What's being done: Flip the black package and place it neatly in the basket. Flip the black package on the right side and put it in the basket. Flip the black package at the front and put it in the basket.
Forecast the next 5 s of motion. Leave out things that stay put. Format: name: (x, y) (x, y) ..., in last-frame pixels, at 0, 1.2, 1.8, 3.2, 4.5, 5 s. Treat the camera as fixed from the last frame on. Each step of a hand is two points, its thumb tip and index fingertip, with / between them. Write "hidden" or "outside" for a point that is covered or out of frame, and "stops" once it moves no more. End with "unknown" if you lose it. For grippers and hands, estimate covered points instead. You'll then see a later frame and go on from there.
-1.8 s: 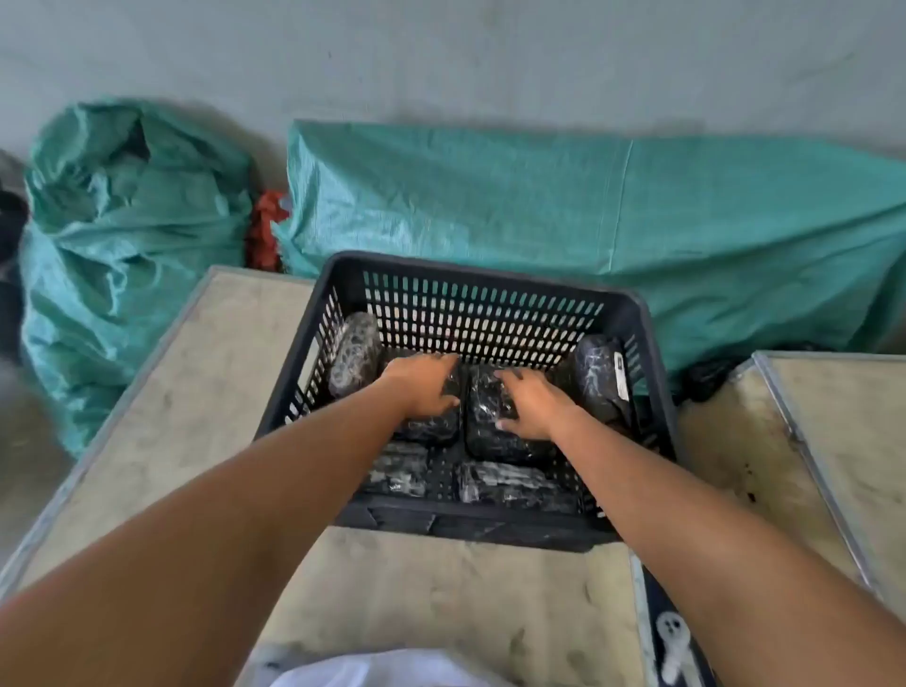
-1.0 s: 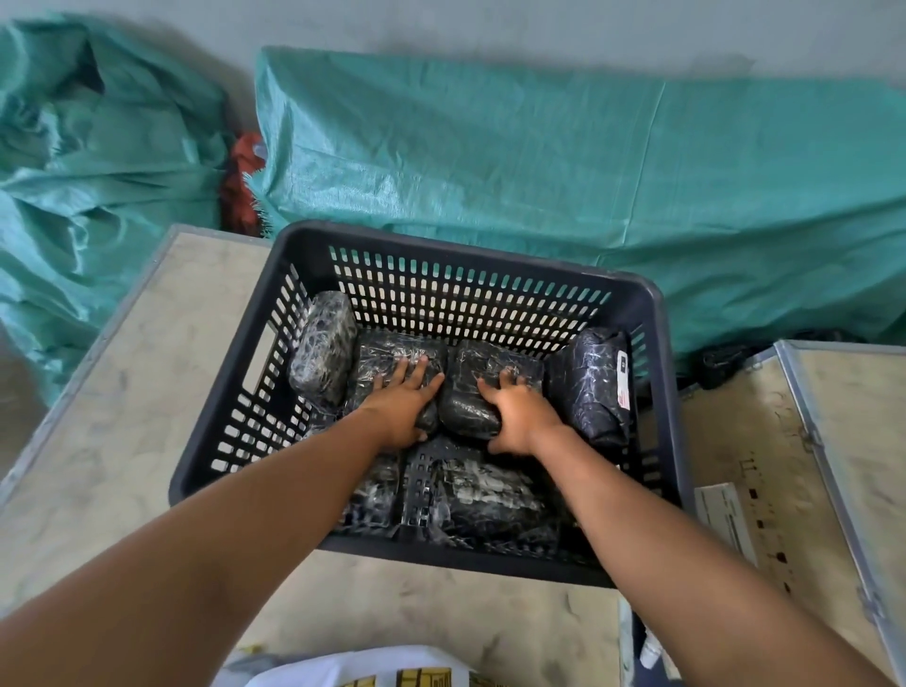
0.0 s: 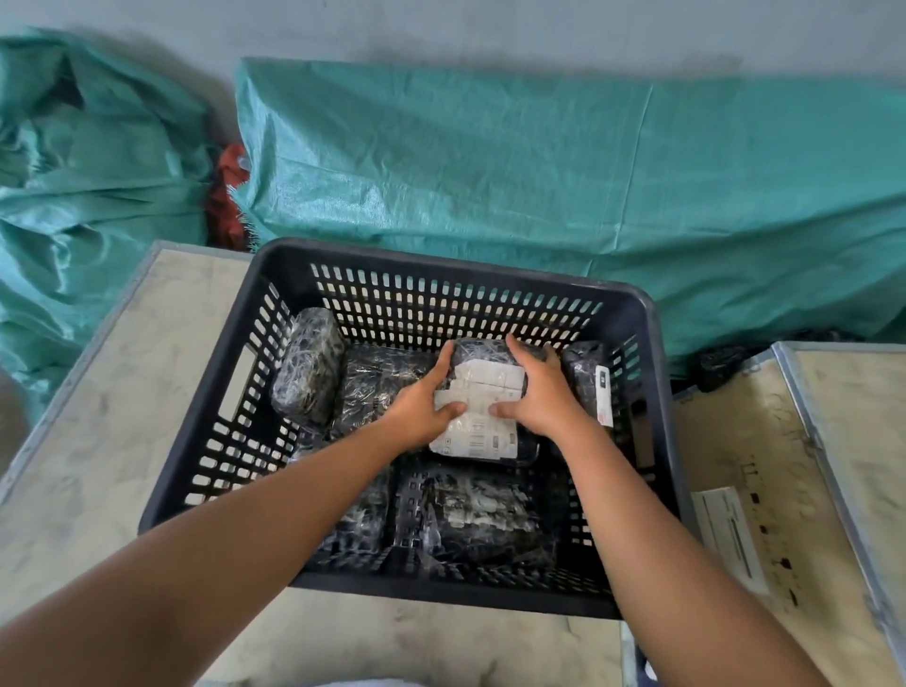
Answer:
black wrapped package with white label: (484, 402) (487, 430) (474, 470) stops
black wrapped package with white label: (587, 384) (563, 411) (560, 423) (485, 406) (526, 575) (526, 575)
black wrapped package with white label: (474, 514) (474, 514) (474, 514) (474, 514) (478, 485) (511, 400)
left hand: (465, 403)/(451, 336) (481, 450)/(489, 382) (540, 425)/(528, 332) (461, 415)/(450, 362) (458, 493)/(487, 439) (477, 349)/(491, 292)
right hand: (486, 414)/(510, 336) (527, 440)/(559, 374) (595, 318)/(609, 303) (477, 431)/(510, 366) (519, 465)/(508, 446) (542, 426)/(548, 371)

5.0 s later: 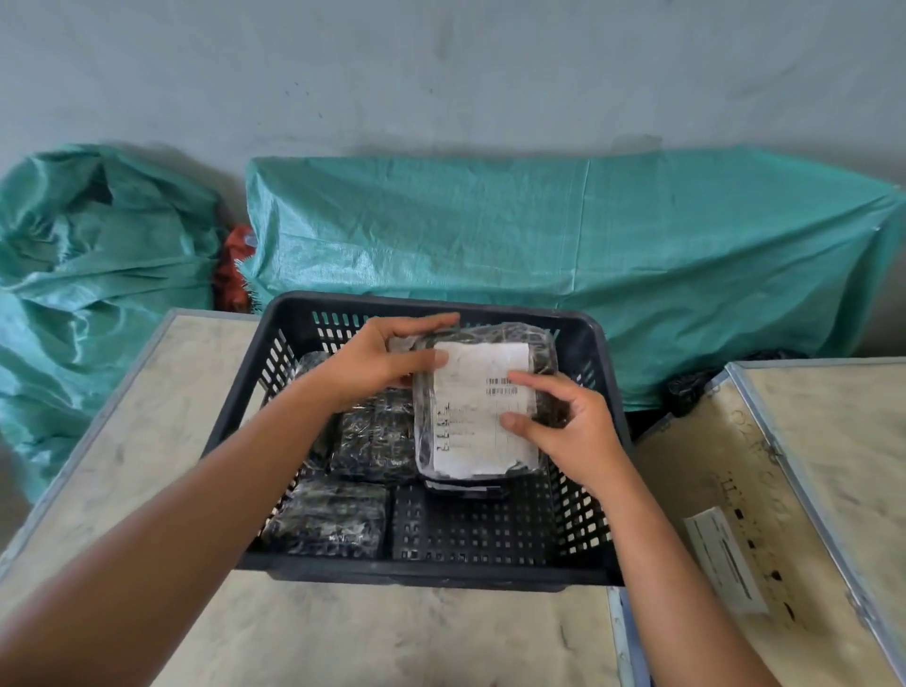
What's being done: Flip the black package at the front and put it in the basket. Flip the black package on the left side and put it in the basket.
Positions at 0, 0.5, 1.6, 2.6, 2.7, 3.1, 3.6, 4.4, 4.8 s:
black wrapped package with white label: (377, 429) (377, 429) (377, 429) (377, 429) (377, 429) (365, 418) (350, 422) (337, 413) (356, 415)
black wrapped package with white label: (310, 375) (310, 375) (310, 375) (284, 402) (283, 401) (276, 404) (275, 408) (278, 395) (280, 388)
left hand: (449, 357)/(458, 315) (462, 414)/(463, 357) (429, 405)/(424, 353) (250, 417)/(260, 385) (250, 418)/(262, 388) (250, 417)/(258, 387) (254, 415)/(260, 383) (313, 383)/(315, 370) (336, 406)/(330, 335)
right hand: (505, 415)/(509, 373) (489, 395)/(494, 361) (464, 428)/(488, 377) (379, 477)/(355, 413) (379, 477)/(355, 412) (365, 468)/(359, 423) (358, 406)/(338, 363) (364, 397)/(384, 340) (372, 406)/(394, 339)

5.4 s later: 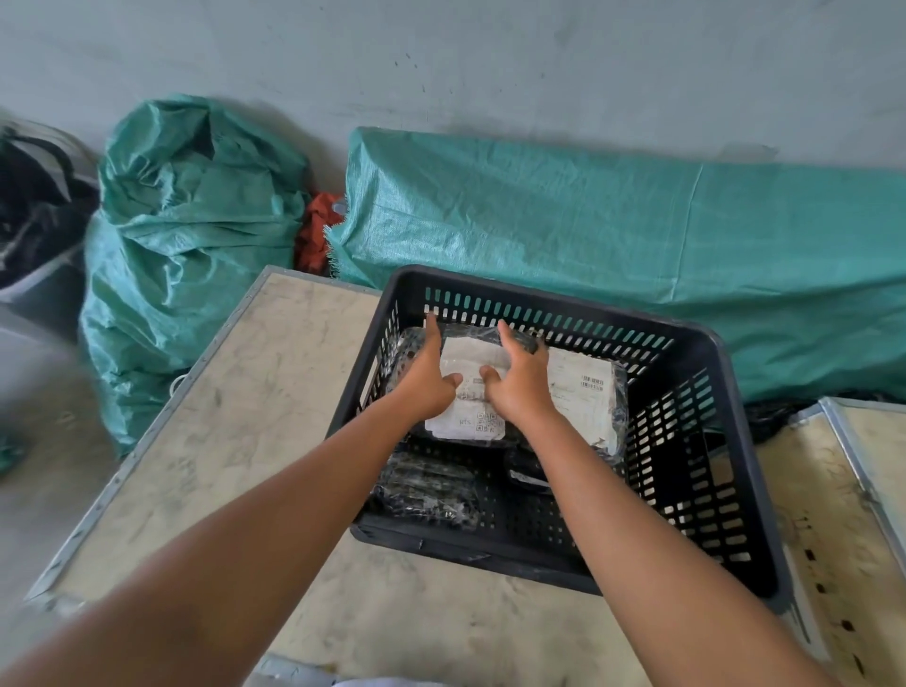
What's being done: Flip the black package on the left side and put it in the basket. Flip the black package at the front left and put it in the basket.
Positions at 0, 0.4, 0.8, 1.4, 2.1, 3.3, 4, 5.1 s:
black wrapped package with white label: (470, 387) (468, 395) (469, 402) (469, 407) (467, 406) (472, 413) (471, 413) (457, 431)
black wrapped package with white label: (403, 357) (403, 357) (403, 357) (403, 357) (403, 357) (403, 357) (403, 357) (399, 379)
left hand: (461, 375)/(431, 309) (452, 390)/(450, 324) (442, 407)/(456, 339) (435, 416)/(461, 347) (439, 414)/(459, 345) (442, 429)/(451, 360) (453, 435)/(456, 370) (375, 393)/(382, 335)
right hand: (483, 369)/(501, 320) (481, 368)/(508, 330) (487, 406)/(499, 347) (500, 420)/(504, 357) (497, 420)/(493, 352) (502, 431)/(515, 371) (484, 422)/(503, 379) (387, 411)/(408, 363)

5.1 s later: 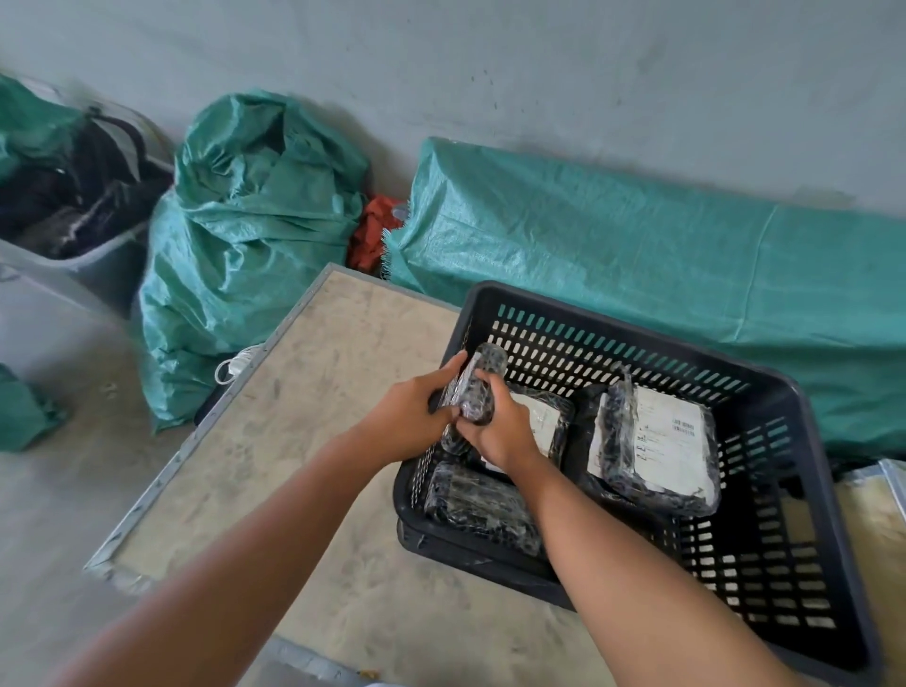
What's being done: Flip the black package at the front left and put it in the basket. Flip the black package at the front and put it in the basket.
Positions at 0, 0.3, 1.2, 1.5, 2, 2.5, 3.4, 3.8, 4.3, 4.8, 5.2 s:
black wrapped package with white label: (474, 394) (479, 402) (632, 406) (598, 376) (560, 411) (573, 411) (659, 470) stops
black wrapped package with white label: (483, 507) (483, 507) (483, 507) (483, 507) (483, 507) (483, 507) (501, 514) (504, 496) (511, 480) (568, 436) (571, 390)
left hand: (452, 406)/(463, 348) (453, 403)/(461, 345) (546, 382)/(584, 319) (538, 371)/(541, 317) (511, 456)/(514, 373) (508, 457)/(505, 379) (462, 521)/(499, 485) (456, 521)/(502, 469) (500, 474)/(517, 435) (553, 378)/(583, 345) (541, 412)/(562, 330)
right hand: (452, 423)/(474, 377) (481, 407)/(501, 363) (675, 374)/(664, 324) (601, 388)/(637, 334) (533, 444)/(565, 383) (536, 445)/(564, 398) (547, 553)/(512, 503) (546, 523)/(526, 482) (547, 504)/(541, 461) (622, 418)/(618, 381) (616, 361)/(623, 338)

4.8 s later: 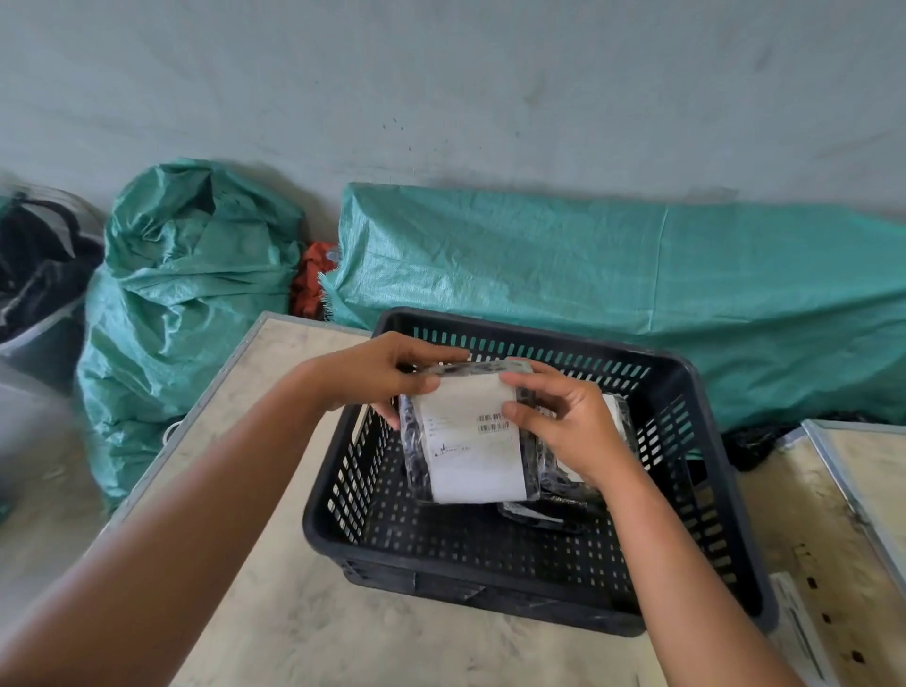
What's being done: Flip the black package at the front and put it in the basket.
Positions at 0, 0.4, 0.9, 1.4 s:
black wrapped package with white label: (469, 435) (484, 393) (472, 409) (472, 409)
left hand: (446, 382)/(471, 348) (457, 418)/(466, 338) (448, 438)/(446, 367) (449, 449)/(442, 374)
right hand: (508, 409)/(504, 376) (519, 360)/(517, 338) (475, 431)/(511, 373) (481, 426)/(510, 380)

